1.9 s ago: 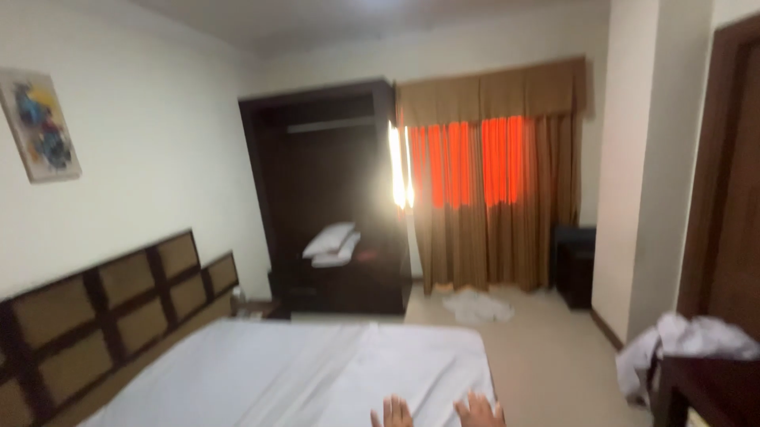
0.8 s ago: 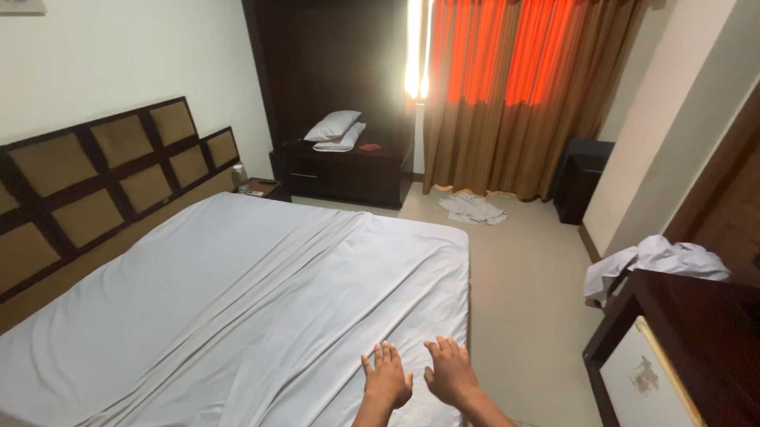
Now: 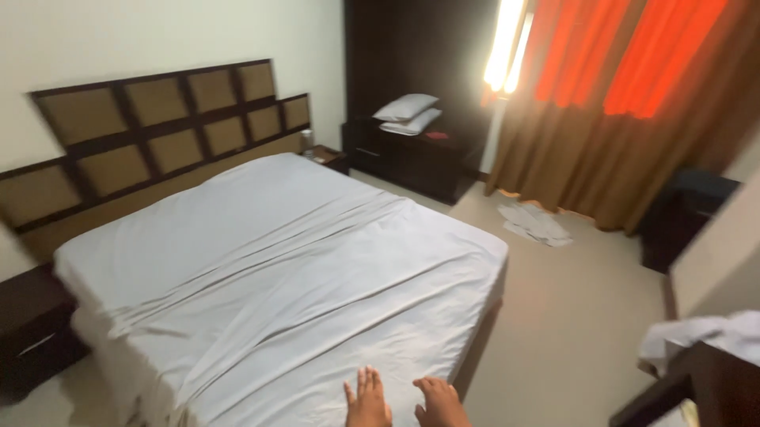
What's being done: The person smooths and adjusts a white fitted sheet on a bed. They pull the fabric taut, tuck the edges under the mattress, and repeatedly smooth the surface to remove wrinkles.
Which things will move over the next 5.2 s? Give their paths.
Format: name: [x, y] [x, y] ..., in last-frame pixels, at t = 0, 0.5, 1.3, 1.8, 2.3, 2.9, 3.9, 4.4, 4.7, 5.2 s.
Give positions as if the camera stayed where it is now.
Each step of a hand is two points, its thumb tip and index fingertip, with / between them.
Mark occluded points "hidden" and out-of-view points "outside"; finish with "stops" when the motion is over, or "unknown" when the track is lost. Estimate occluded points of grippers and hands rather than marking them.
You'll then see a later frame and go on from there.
white bed sheet: [291, 273] [291, 273] [291, 273] [291, 273] [291, 273] [291, 273] [310, 329] [309, 320] [309, 301] [311, 300]
left hand: [385, 403]/[372, 368] [368, 424]/[354, 390] [371, 409]/[352, 381] [378, 422]/[351, 398] outside outside outside outside outside outside
right hand: [417, 405]/[416, 378] [428, 408]/[424, 387] [428, 398]/[418, 374] [432, 374]/[418, 352] [417, 408]/[397, 390] outside/[344, 423] outside outside outside/[297, 423] outside

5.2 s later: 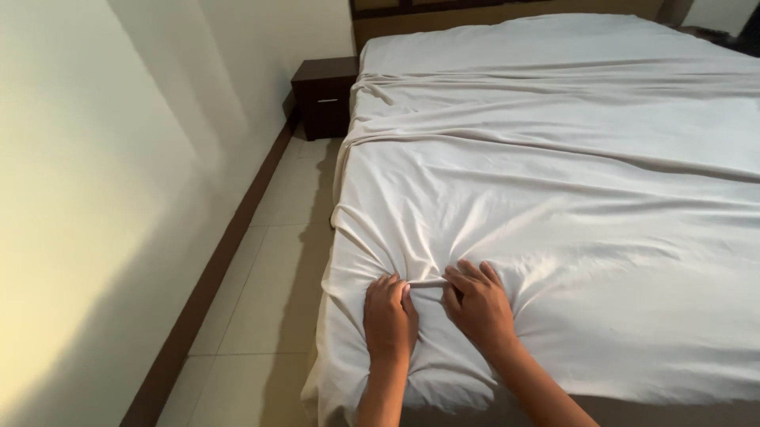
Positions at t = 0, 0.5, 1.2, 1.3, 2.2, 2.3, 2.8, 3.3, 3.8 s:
white bed sheet: [546, 154] [553, 157] [543, 158] [541, 156] [540, 159] [541, 160] [537, 158] [535, 161] [525, 162]
left hand: [405, 287]/[401, 281] [412, 283]/[405, 294] [383, 288]/[360, 262] [381, 283]/[367, 262] [401, 285]/[382, 299] [400, 286]/[382, 302] [393, 318]/[389, 343] [373, 298]/[345, 280] [362, 305]/[328, 296]
right hand: [449, 286]/[447, 274] [454, 289]/[460, 294] [412, 297]/[414, 272] [413, 291]/[412, 278] [433, 290]/[437, 295] [433, 294]/[437, 298] [437, 347]/[446, 346] [394, 312]/[401, 272] [394, 314]/[399, 308]

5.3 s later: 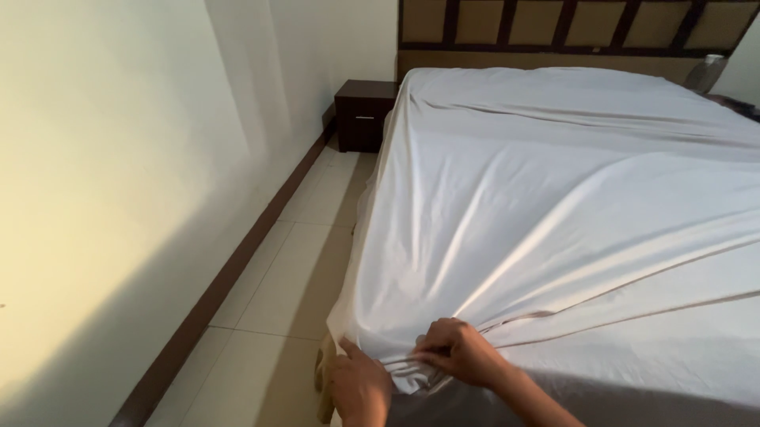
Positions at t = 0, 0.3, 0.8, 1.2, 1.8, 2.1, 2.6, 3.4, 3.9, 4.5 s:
white bed sheet: [560, 196] [563, 192] [564, 192] [565, 193] [579, 192] [582, 186] [583, 185] [628, 191] [666, 188] [688, 184]
left hand: [370, 360]/[337, 340] [428, 331]/[405, 296] [465, 338]/[468, 319] [466, 350]/[470, 336] [463, 340]/[469, 332] [532, 323]/[498, 289] [595, 348]/[595, 327] [581, 361]/[584, 364] [639, 348]/[597, 309] [627, 343]/[617, 321]
right hand: [420, 356]/[420, 349] [479, 319]/[477, 305] [480, 323]/[498, 327] [487, 339]/[501, 342] [521, 334]/[524, 333] [587, 315]/[588, 299] [597, 317]/[609, 329] [618, 354]/[618, 355] [694, 343]/[678, 315] [678, 337]/[660, 317]

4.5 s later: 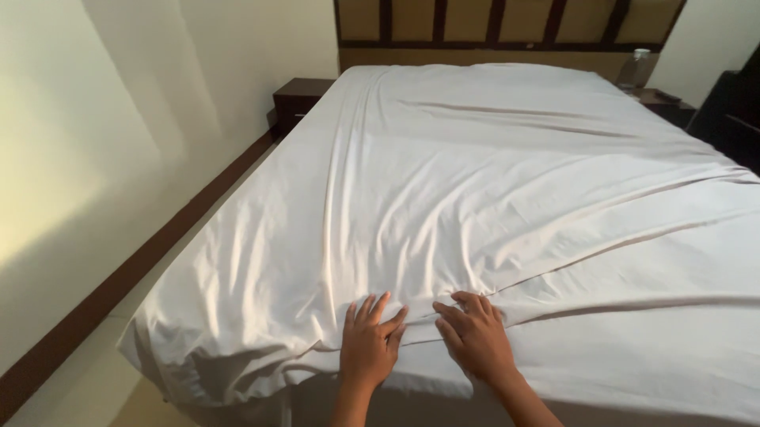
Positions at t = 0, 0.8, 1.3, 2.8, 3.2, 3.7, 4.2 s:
white bed sheet: [463, 184] [466, 180] [481, 189] [485, 178] [483, 174] [485, 181] [458, 183]
left hand: [403, 328]/[405, 309] [434, 345]/[434, 341] [458, 370]/[453, 373] [554, 348]/[561, 342] [555, 364]/[560, 347] [438, 324]/[435, 300] [342, 338]/[330, 319]
right hand: [441, 322]/[437, 305] [470, 350]/[479, 359] [502, 372]/[510, 382] [583, 340]/[593, 360] [586, 348]/[597, 372] [467, 342]/[471, 329] [393, 358]/[393, 333]

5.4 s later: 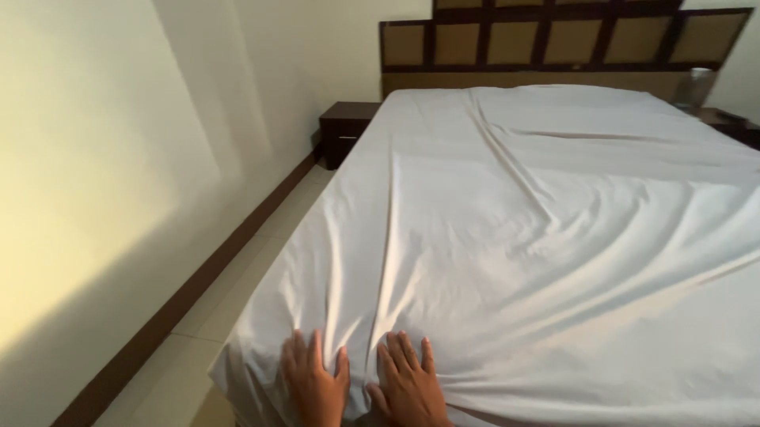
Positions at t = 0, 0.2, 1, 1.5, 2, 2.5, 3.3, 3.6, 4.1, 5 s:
white bed sheet: [511, 202] [496, 202] [488, 202] [527, 203] [557, 204] [561, 204] [565, 212] [570, 208] [574, 208] [576, 203]
left hand: [342, 348]/[315, 331] [316, 347]/[289, 330] [267, 362]/[252, 344] [339, 359]/[322, 335] [637, 422]/[608, 360] outside/[743, 426] outside outside outside outside
right hand: [370, 388]/[384, 342] [346, 393]/[364, 340] [333, 389]/[326, 355] [428, 404]/[417, 368] [673, 404]/[663, 365] outside outside outside outside outside

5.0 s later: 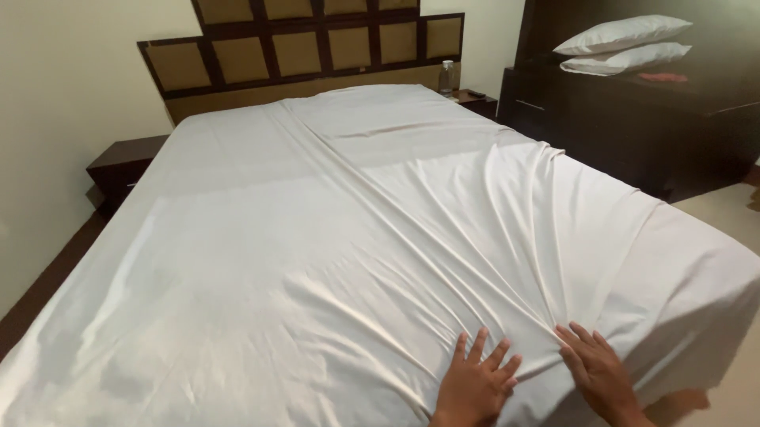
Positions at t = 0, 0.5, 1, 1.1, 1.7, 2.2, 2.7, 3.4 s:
white bed sheet: [332, 204] [340, 198] [346, 167] [343, 167] [336, 174] [342, 167] [304, 201] [394, 156]
left hand: [516, 383]/[516, 356] [572, 362]/[538, 312] [601, 325]/[564, 283] [606, 328]/[569, 285] [597, 335]/[585, 319] [591, 325]/[582, 313] [574, 328]/[566, 317] [560, 245]/[550, 235]
right hand: [565, 348]/[558, 331] [580, 338]/[574, 304] [582, 287]/[573, 263] [587, 282]/[579, 257] [601, 315]/[590, 295] [599, 303]/[591, 285] [608, 350]/[597, 332] [565, 234]/[557, 223]

